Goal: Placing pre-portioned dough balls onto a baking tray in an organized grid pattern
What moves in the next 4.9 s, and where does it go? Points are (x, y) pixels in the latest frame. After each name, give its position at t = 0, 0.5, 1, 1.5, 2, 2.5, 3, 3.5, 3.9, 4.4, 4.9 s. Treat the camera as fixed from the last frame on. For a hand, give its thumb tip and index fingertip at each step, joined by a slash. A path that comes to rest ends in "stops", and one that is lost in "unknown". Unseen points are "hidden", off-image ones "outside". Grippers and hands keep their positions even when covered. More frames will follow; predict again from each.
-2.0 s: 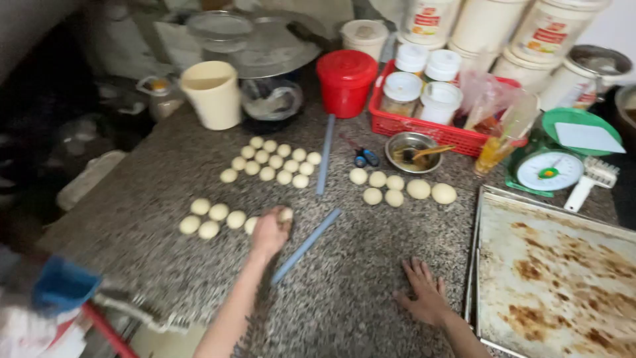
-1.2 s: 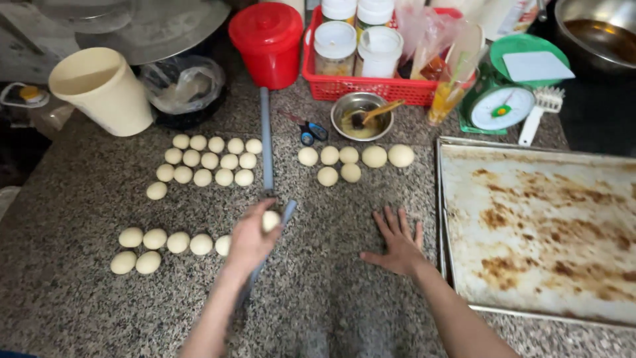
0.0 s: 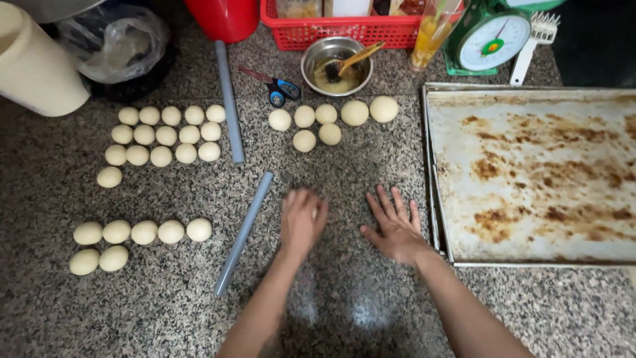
pale round dough ball: (313, 213) (312, 216) (312, 220) (311, 223) (313, 228) (316, 233) (318, 238) (309, 214) (309, 215) hidden hidden
left hand: (327, 200)/(318, 212) (342, 200)/(338, 219) (345, 238)/(335, 238) (326, 218)/(317, 221) (332, 201)/(325, 216) (347, 233)/(336, 244) (336, 238)/(326, 237) (323, 203)/(313, 211) (324, 202)/(315, 212) (336, 210)/(328, 219) (340, 239)/(332, 244)

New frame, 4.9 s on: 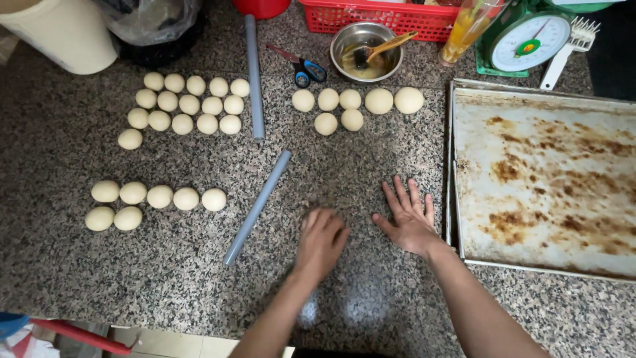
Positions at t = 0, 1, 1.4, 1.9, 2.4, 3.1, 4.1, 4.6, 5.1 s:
pale round dough ball: hidden (318, 206) (314, 212) (315, 233) (315, 254) (311, 269) (301, 282) (303, 269) (501, 151)
left hand: (350, 229)/(341, 233) (336, 198)/(325, 201) (332, 202)/(323, 204) (344, 233)/(333, 234) (333, 253)/(324, 246) (330, 267)/(319, 259) (318, 299)/(300, 259) (316, 271)/(298, 242) (506, 160)/(512, 124)
right hand: (371, 215)/(384, 184) (372, 213)/(384, 181) (371, 215)/(383, 182) (370, 214)/(382, 182) (369, 216)/(381, 182) (371, 216)/(382, 182) (371, 218)/(383, 183) (461, 211)/(468, 172) (522, 212)/(528, 181)

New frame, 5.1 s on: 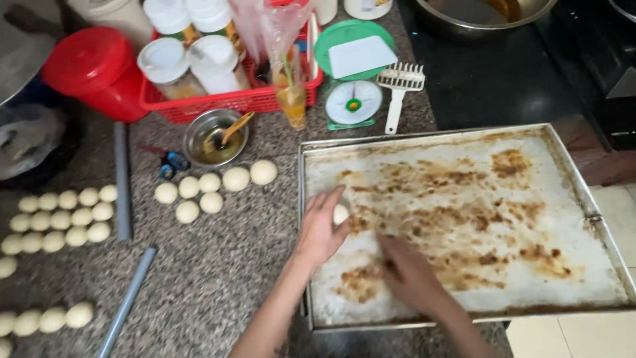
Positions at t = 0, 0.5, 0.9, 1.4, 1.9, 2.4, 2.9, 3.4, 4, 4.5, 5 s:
pale round dough ball: (340, 214) (356, 177) stops
pale round dough ball: (79, 314) (79, 314) (79, 314) (79, 314) (95, 308) (199, 294) (193, 295) hidden hidden (187, 300) (191, 293)
left hand: (347, 222)/(343, 187) (361, 184)/(362, 154) (281, 232)/(269, 207) (69, 347)/(69, 345) (116, 305)/(98, 306) (208, 294)/(201, 275) (211, 287)/(204, 287) (211, 265)/(205, 276) (218, 314)/(215, 313) (203, 290)/(197, 292) (211, 279)/(204, 283)
right hand: (374, 270)/(378, 235) (367, 264)/(366, 236) (360, 254)/(362, 228) (213, 310)/(225, 273) (223, 316)/(222, 273) (241, 295)/(256, 256) (246, 290)/(251, 260) stops

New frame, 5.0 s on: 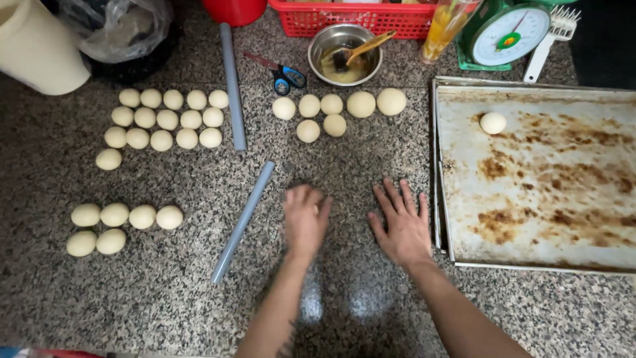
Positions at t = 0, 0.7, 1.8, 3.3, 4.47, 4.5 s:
pale round dough ball: (315, 210) (304, 221) hidden hidden (297, 219) (297, 219)
left hand: (333, 201)/(324, 203) (318, 211)/(309, 217) (331, 243)/(324, 243) (322, 210)/(314, 217) (314, 211)/(306, 214) (317, 210)/(310, 213)

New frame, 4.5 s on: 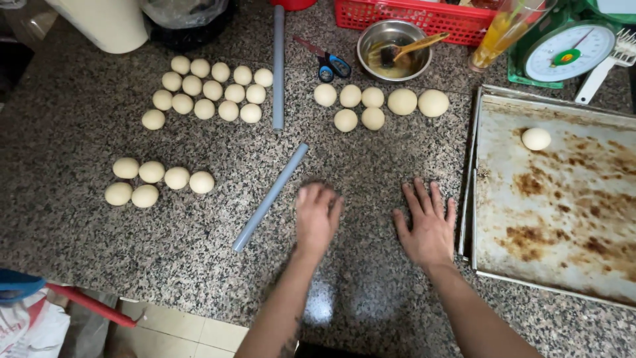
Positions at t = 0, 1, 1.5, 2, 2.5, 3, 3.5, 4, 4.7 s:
pale round dough ball: (323, 206) (314, 225) (310, 235) (313, 235) (310, 258) (299, 259) (298, 258) (494, 241) (536, 241)
left hand: (344, 200)/(336, 201) (346, 241)/(338, 239) (325, 230)/(315, 226) (327, 225)/(320, 224) (328, 257)/(317, 247) (310, 279)/(304, 240) (308, 267)/(305, 231) (504, 258)/(518, 218) (543, 256)/(558, 223)
right hand: (394, 213)/(402, 187) (394, 211)/(402, 185) (394, 212)/(402, 186) (394, 211)/(402, 185) (395, 210)/(403, 184) (393, 208)/(403, 184) (405, 220)/(404, 208) (573, 259)/(584, 244) (565, 256)/(572, 244)

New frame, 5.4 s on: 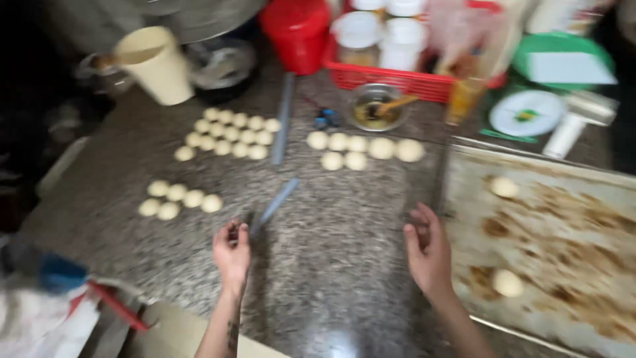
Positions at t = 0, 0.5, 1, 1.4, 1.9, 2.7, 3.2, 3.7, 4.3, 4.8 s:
pale round dough ball: (211, 203) (218, 204) (270, 189) hidden hidden hidden hidden hidden hidden hidden
left hand: (242, 227)/(238, 222) (212, 202)/(213, 208) (277, 191)/(271, 178) (339, 210)/(337, 205) (337, 209)/(330, 218) (333, 211)/(327, 216) (339, 232)/(332, 238) (329, 243)/(321, 244) (329, 205)/(322, 210) (339, 233)/(330, 236)
right hand: (409, 227)/(419, 207) (337, 251)/(347, 221) (371, 248)/(380, 223) stops

